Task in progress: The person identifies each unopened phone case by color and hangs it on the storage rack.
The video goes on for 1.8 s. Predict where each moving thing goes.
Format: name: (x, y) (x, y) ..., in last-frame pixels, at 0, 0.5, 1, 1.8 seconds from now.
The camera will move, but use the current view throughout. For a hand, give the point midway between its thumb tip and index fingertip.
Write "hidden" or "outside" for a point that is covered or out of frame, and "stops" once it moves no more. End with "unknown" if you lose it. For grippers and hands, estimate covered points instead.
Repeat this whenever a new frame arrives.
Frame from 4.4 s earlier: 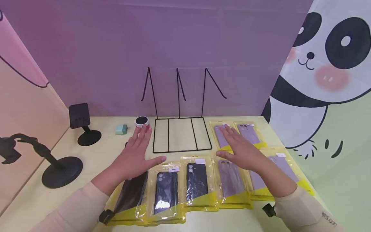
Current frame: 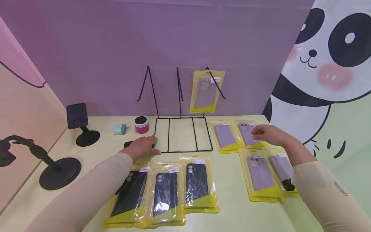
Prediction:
purple phone case in yellow packet: (261, 175) (261, 176) (253, 166) (221, 126)
right hand: (244, 135) (249, 150) (244, 136) (225, 102)

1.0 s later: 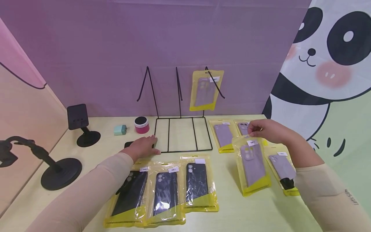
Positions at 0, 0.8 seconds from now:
purple phone case in yellow packet: (252, 165) (220, 125)
right hand: (243, 135) (224, 101)

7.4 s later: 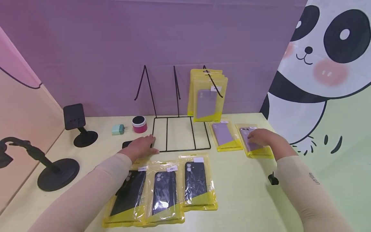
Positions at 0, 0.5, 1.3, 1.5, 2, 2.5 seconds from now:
purple phone case in yellow packet: hidden (257, 153) (255, 152) (254, 151) (239, 137) (220, 121)

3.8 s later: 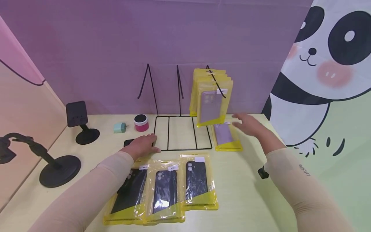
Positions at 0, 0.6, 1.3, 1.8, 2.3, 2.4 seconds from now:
purple phone case in yellow packet: (224, 135) (234, 159) (234, 157) (231, 130) (220, 118) hidden

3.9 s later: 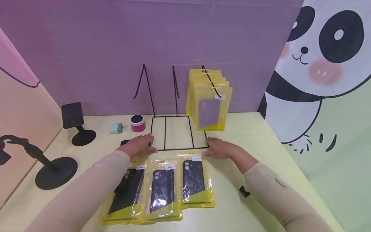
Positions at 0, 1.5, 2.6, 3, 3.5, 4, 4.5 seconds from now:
black phone case in yellow packet: (194, 179) (195, 161) (146, 116) (147, 97) (150, 91) (149, 86) (149, 86)
left hand: (151, 143) (176, 138) (124, 95) (128, 79) (130, 74) (134, 109) (150, 160)

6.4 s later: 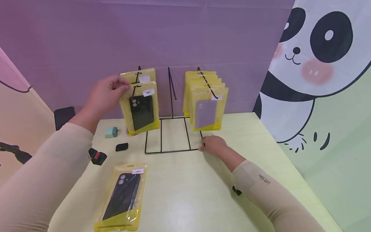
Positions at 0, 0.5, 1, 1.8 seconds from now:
black phone case in yellow packet: (142, 109) (142, 102) stops
left hand: (125, 87) (125, 83) (120, 140) unknown

